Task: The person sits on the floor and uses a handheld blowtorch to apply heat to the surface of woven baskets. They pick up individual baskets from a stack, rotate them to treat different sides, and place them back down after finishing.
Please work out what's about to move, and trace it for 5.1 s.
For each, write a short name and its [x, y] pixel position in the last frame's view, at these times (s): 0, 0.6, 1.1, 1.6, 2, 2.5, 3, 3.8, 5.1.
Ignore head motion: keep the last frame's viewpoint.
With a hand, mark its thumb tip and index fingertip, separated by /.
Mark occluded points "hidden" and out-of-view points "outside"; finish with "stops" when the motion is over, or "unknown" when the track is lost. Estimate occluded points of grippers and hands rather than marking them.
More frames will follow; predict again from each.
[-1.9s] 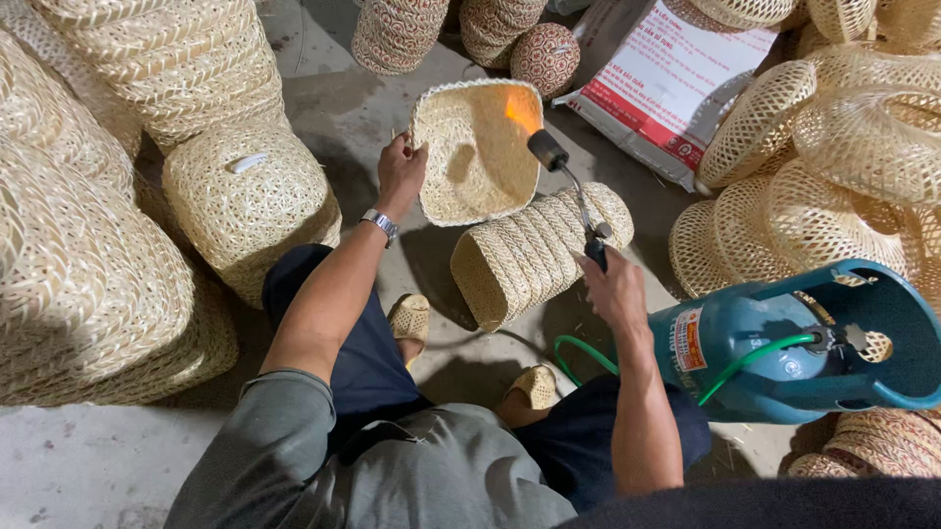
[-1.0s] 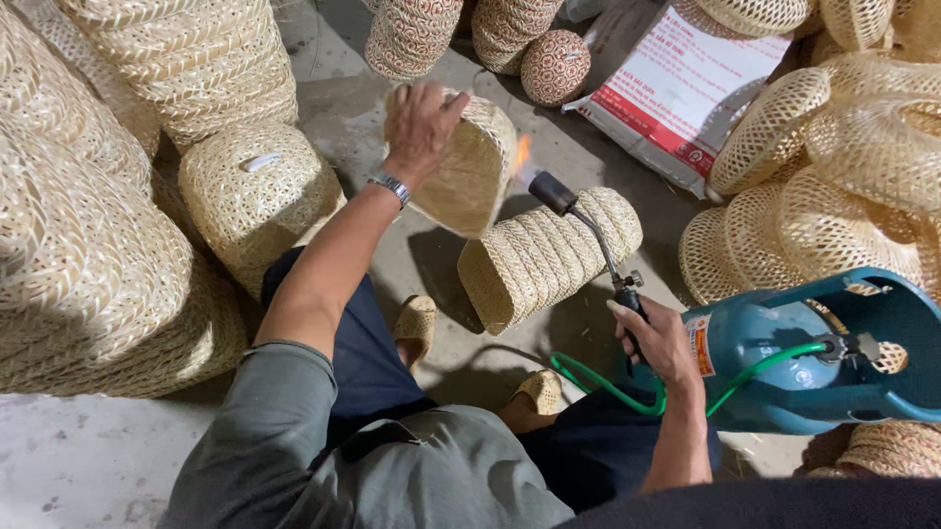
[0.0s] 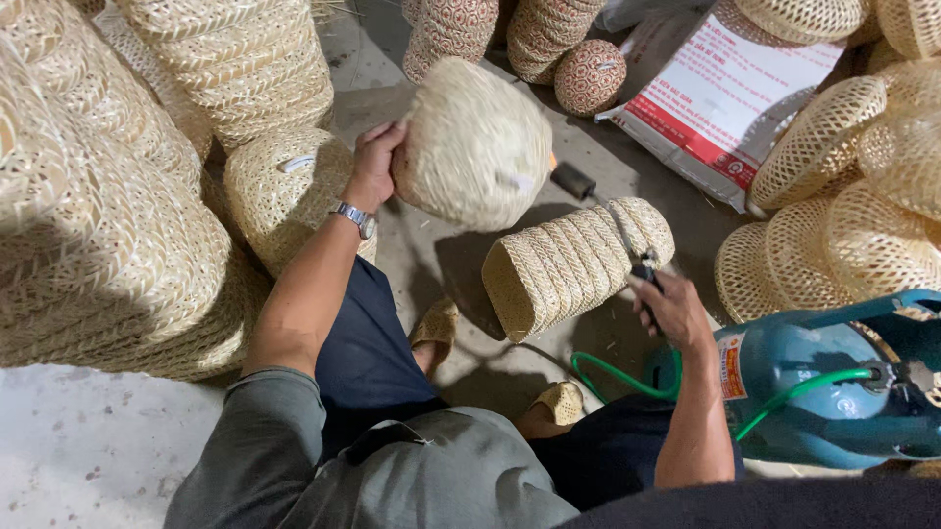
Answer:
handheld gas blowtorch: [625, 235] [634, 241] [611, 239] [609, 240] [641, 231] [661, 225] [674, 227] [643, 232] [626, 242]
square woven basket with white loop: [473, 144] [345, 116] [305, 182] [294, 196] [309, 171] [292, 172] [268, 166] stops
left hand: [400, 124]/[411, 119] [270, 154]/[287, 157] [235, 216]/[208, 233] [391, 188]/[380, 135] [309, 106]/[319, 113] [277, 128]/[275, 132] [512, 270]/[498, 264] [518, 259]/[510, 254] [546, 251]/[544, 254]
right hand: [632, 279]/[638, 303] [638, 290]/[636, 309] [622, 299]/[623, 319] [621, 299]/[620, 318] [646, 294]/[644, 308] [657, 284]/[656, 298] [652, 286]/[652, 294] [629, 289]/[634, 300] [568, 278]/[609, 287]

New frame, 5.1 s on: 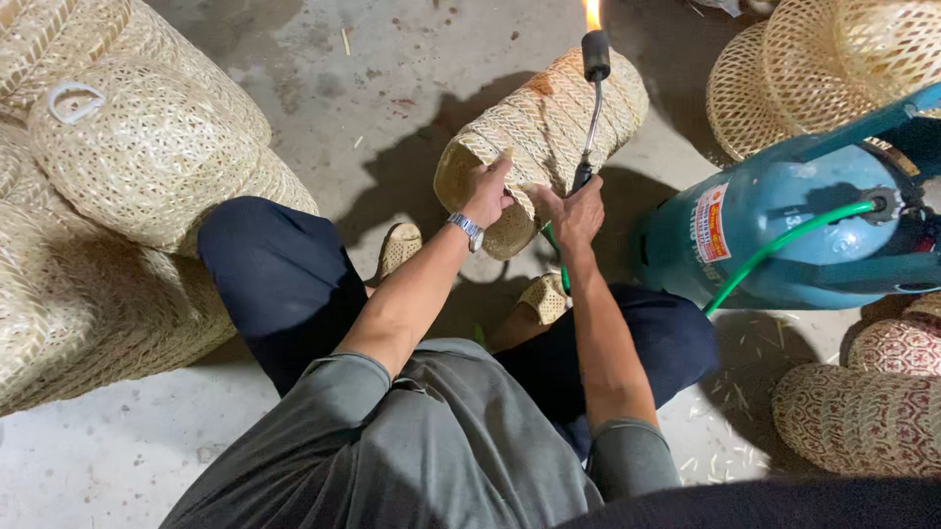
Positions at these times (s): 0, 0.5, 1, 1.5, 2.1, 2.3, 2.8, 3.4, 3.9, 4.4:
handheld gas blowtorch: [593, 125] [621, 119] [537, 160] [526, 138] [545, 133] [549, 135] [541, 140] [536, 159] [508, 180] [518, 149]
square woven basket with white loop: [485, 194] [468, 215] [331, 80] [324, 100] [327, 70] [302, 55] [311, 31] [304, 25] [319, 29] [318, 48]
left hand: [507, 158]/[508, 160] [484, 199]/[483, 192] [323, 82]/[310, 60] [235, 67]/[250, 84] [234, 71]/[216, 42] [220, 73]/[219, 45] [201, 72]/[234, 35] [198, 58]/[232, 23] [217, 53]/[251, 34] [238, 55]/[267, 87]
right hand: [531, 188]/[583, 185] [566, 179]/[605, 182] [564, 214]/[580, 233] [555, 196]/[580, 216] [578, 201]/[597, 220] [579, 203]/[598, 223] [568, 210]/[585, 226] [574, 224]/[593, 244] [543, 235]/[565, 250] [555, 210]/[578, 229]

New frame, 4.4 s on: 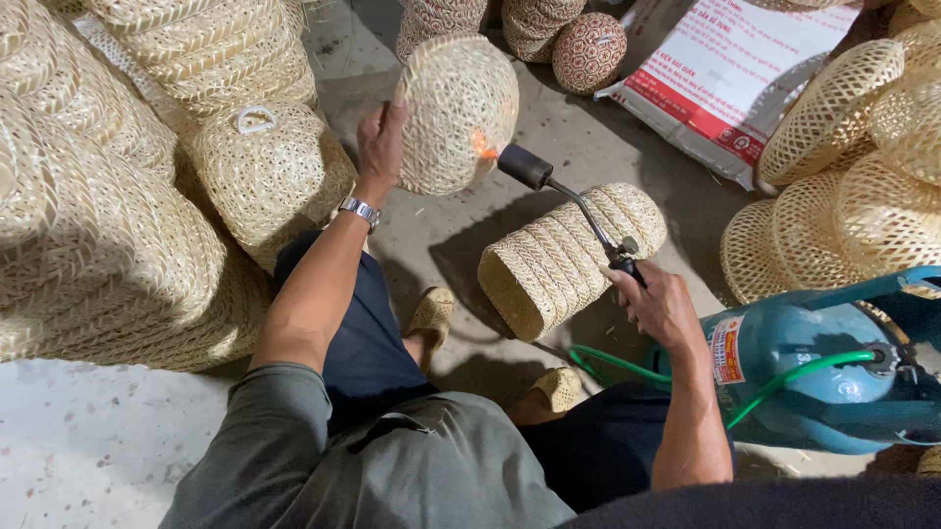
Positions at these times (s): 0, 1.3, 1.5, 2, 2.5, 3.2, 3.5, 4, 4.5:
handheld gas blowtorch: [591, 219] [617, 217] [624, 211] [616, 197] [596, 140] [592, 159] [625, 154] [645, 175] [560, 209]
square woven basket with white loop: [454, 115] [459, 127] [453, 138] [436, 103] [481, 128] [488, 140] [503, 174] [535, 266] [521, 202]
left hand: [398, 104]/[400, 132] [388, 107]/[398, 106] [424, 127]/[425, 137] [455, 178]/[456, 169] [479, 208]/[486, 205] [506, 220]/[509, 214] [532, 250]/[540, 234] [479, 239]/[476, 208] [458, 221]/[462, 215]
right hand: [615, 271]/[626, 291] [632, 268]/[644, 292] [643, 260]/[655, 288] [635, 250]/[649, 272] [606, 191]/[628, 198] [579, 213]/[599, 222] [576, 210]/[594, 229] [618, 240]/[636, 248] [579, 262]/[584, 268]

